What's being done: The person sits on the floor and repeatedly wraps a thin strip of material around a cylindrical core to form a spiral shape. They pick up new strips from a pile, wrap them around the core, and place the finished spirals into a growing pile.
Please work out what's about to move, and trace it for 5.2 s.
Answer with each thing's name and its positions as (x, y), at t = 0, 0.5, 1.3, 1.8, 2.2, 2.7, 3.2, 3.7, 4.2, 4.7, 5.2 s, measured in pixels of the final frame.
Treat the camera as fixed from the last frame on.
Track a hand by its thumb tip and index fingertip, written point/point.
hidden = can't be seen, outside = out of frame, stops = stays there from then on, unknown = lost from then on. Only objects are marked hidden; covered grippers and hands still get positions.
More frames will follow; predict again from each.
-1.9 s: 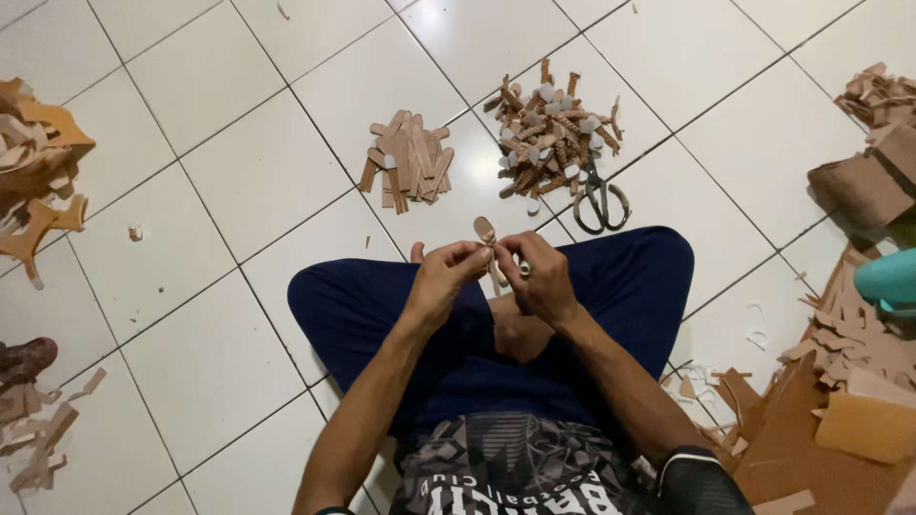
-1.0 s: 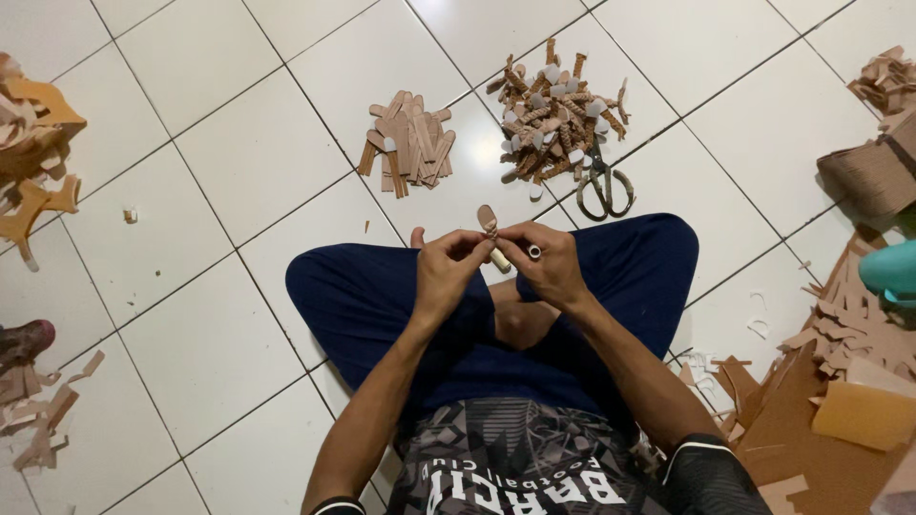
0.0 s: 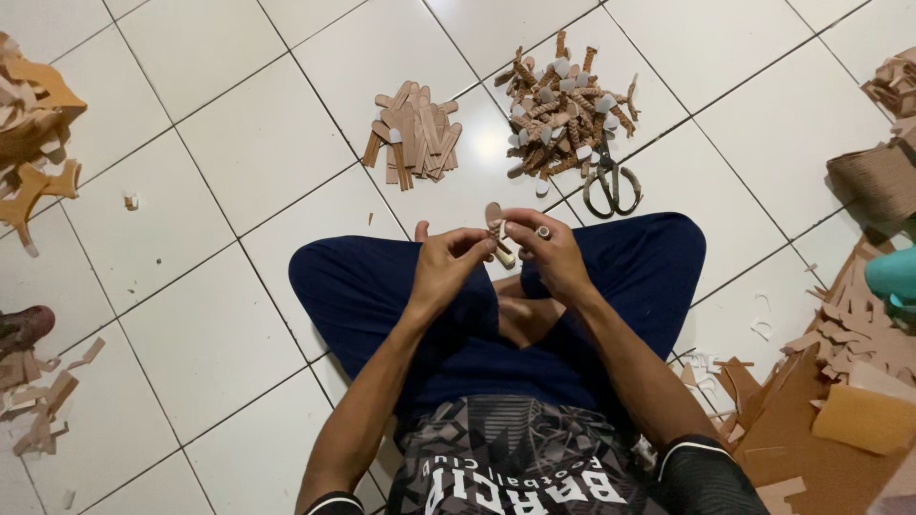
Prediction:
small metal tool with ring end: (542, 232) (533, 251) (530, 255) (536, 252) (539, 251) (539, 242) (542, 246) (537, 252) (535, 250) (544, 247) (544, 250)
right hand: (510, 229)/(501, 221) (502, 246)/(502, 234) (506, 239)/(511, 232) (502, 246)/(500, 236) (503, 241)/(502, 233) (504, 236)/(498, 241) (508, 244)/(504, 231) (502, 244)/(497, 238) (502, 244)/(501, 239) (510, 239)/(509, 235) (512, 236)/(510, 231)

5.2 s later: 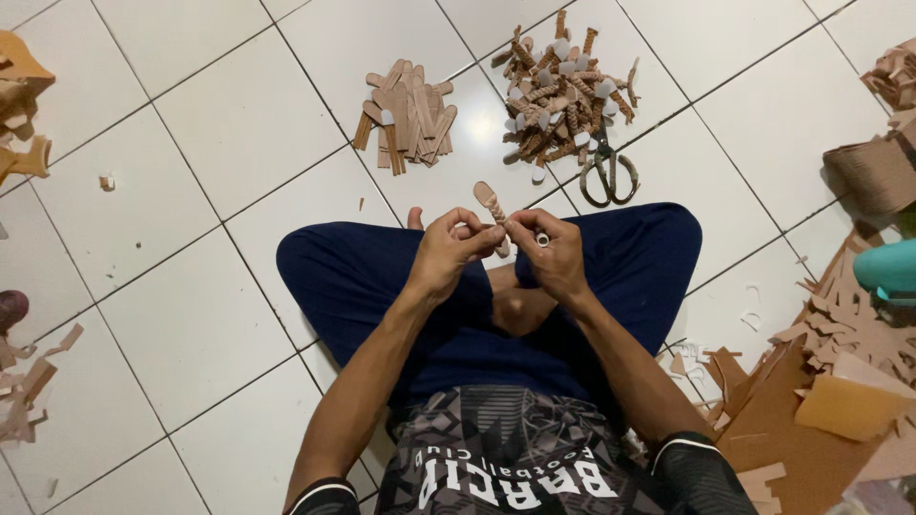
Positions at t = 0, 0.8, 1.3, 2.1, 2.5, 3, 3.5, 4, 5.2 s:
small metal tool with ring end: (542, 239) (543, 240) (537, 230) (528, 239) (533, 238) (526, 254) (535, 249) (543, 240) (540, 241)
right hand: (509, 224)/(507, 219) (506, 228)/(501, 220) (505, 224)/(498, 229) (493, 226)/(486, 217) (496, 231)/(495, 223) (500, 234)/(507, 226) (501, 238)/(499, 229) (507, 231)/(503, 231) (507, 226)/(506, 220)

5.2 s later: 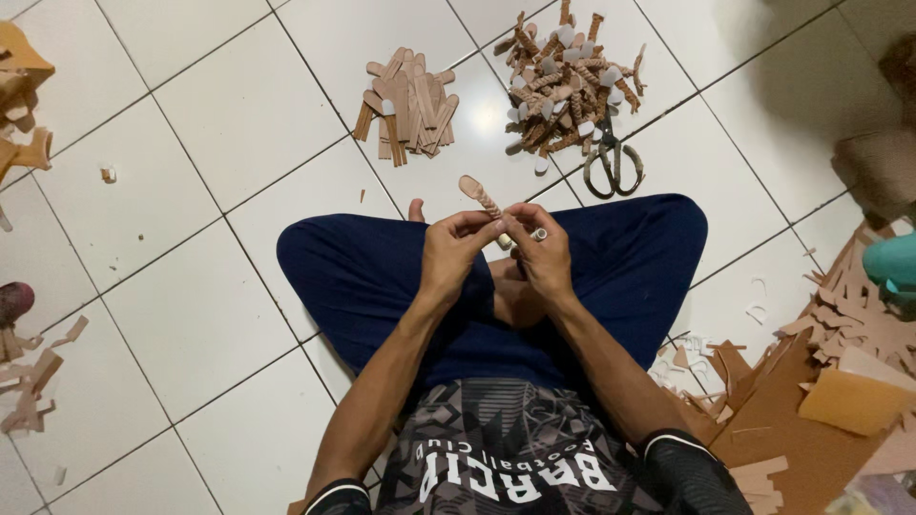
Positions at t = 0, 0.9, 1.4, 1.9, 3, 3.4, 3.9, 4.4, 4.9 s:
tan slit strip with rounded end: (482, 197) (489, 174) (490, 177) (495, 179) (489, 178) (492, 171) (485, 175) (511, 217) (531, 244)
small metal tool with ring end: (540, 233) (551, 205) (540, 228) (558, 213) (551, 210) (541, 204) (551, 214) (553, 237) (583, 194)
left hand: (498, 226)/(497, 222) (506, 208)/(502, 192) (505, 205)/(512, 212) (502, 208)/(503, 190) (499, 211)/(495, 208) (499, 208)/(493, 207) (500, 200)/(499, 210) (501, 227)/(499, 222) (534, 258)/(538, 251)
right hand: (506, 218)/(506, 212) (515, 198)/(513, 198) (513, 204)/(520, 194) (520, 200)/(514, 194) (514, 204)/(516, 197) (510, 199)/(504, 205) (516, 197)/(507, 193) (527, 218)/(534, 211) (560, 174)/(542, 194)

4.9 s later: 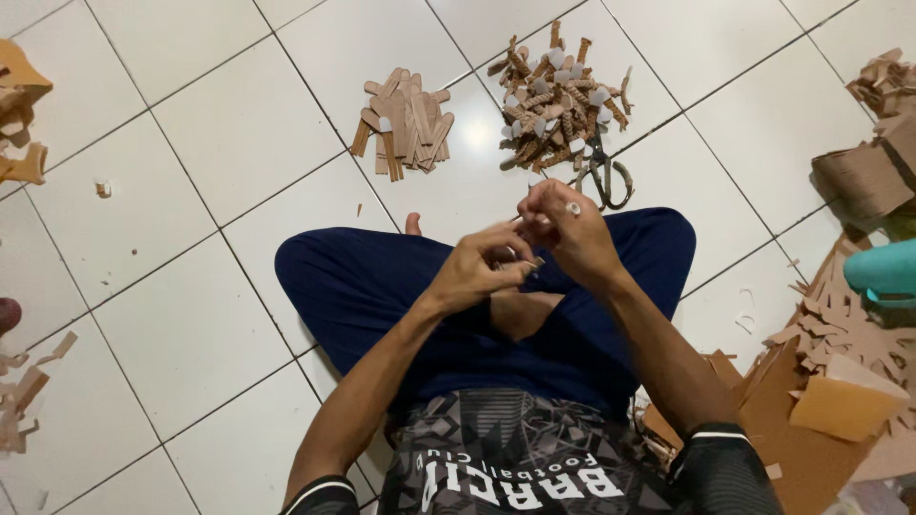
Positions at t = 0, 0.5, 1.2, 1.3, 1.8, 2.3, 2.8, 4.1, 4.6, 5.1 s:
tan slit strip with rounded end: (524, 257) (512, 243) (471, 208) (472, 206) (468, 202) (536, 279) (532, 270) hidden hidden hidden
small metal tool with ring end: (572, 209) (544, 242) (544, 265) (548, 269) (561, 283) (563, 239) (566, 245) hidden hidden hidden
left hand: (527, 271)/(530, 264) (515, 256)/(513, 243) (465, 210)/(474, 207) (464, 205)/(478, 203) (462, 205)/(472, 205) (523, 270)/(522, 256) (518, 263)/(516, 250) (470, 41)/(461, 26) unknown
right hand: (550, 190)/(534, 209) (518, 245)/(516, 225) (510, 248)/(510, 239) (515, 251)/(515, 242) (526, 262)/(526, 254) (525, 232)/(526, 223) (523, 247)/(520, 237) unknown

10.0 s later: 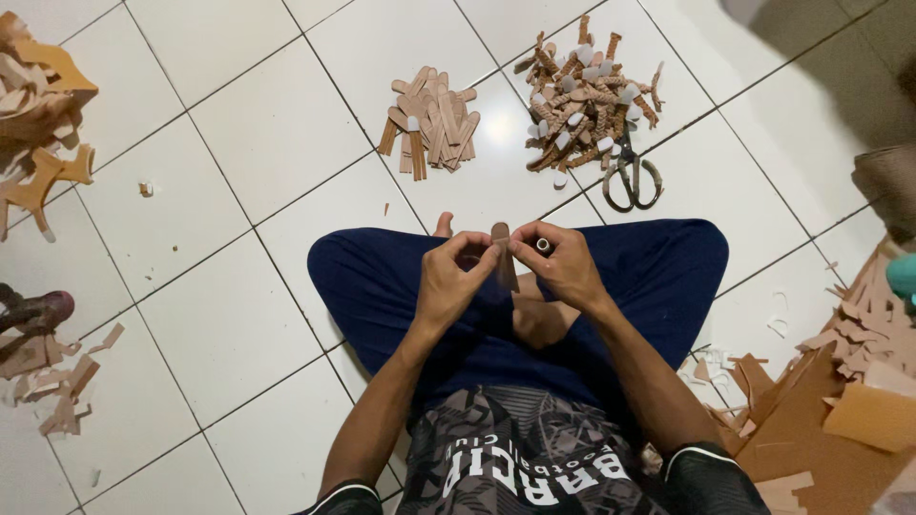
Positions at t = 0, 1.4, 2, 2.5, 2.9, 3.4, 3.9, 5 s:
tan slit strip with rounded end: (504, 253) (501, 249) (510, 250) (526, 253) (524, 253) (509, 235) (510, 231) (512, 221)
small metal tool with ring end: (542, 245) (543, 258) (539, 258) (549, 253) (558, 249) (552, 251) (556, 244) (560, 225)
left hand: (497, 249)/(491, 245) (501, 243)/(501, 240) (505, 243)/(515, 254) (508, 241)/(517, 246) (516, 253)/(516, 249) (507, 242)/(510, 240) (508, 245)/(505, 241) (513, 236)/(510, 233)
right hand: (512, 244)/(513, 242) (514, 245)/(510, 235) (519, 246)/(526, 238) (527, 239)/(529, 233) (528, 239)/(526, 240) (519, 248)/(515, 233) (526, 240)/(520, 226) (526, 227)/(523, 218)

